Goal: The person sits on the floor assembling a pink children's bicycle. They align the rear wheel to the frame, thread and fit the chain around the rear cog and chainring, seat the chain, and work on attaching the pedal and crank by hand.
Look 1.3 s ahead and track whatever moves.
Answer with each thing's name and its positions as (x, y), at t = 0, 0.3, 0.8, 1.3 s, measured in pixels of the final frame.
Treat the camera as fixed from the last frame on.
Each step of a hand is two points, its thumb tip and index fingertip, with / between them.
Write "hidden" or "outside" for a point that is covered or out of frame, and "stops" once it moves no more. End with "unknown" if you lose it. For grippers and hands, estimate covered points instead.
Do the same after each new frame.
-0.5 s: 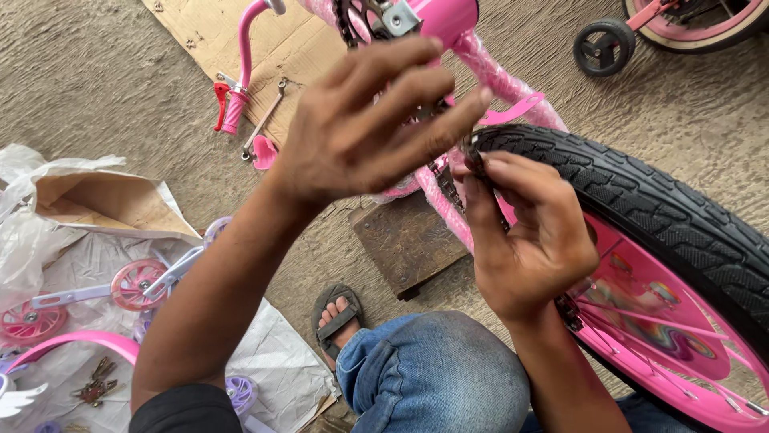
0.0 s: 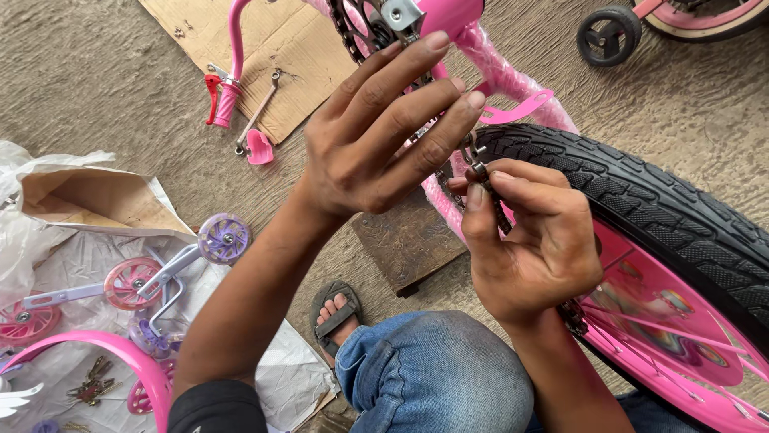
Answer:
dark metal bicycle chain: (473, 161) (477, 157) (481, 143) (483, 137)
right hand: (475, 187)/(504, 177) (479, 180)/(511, 172) (487, 170)/(519, 165) (496, 165)/(521, 158)

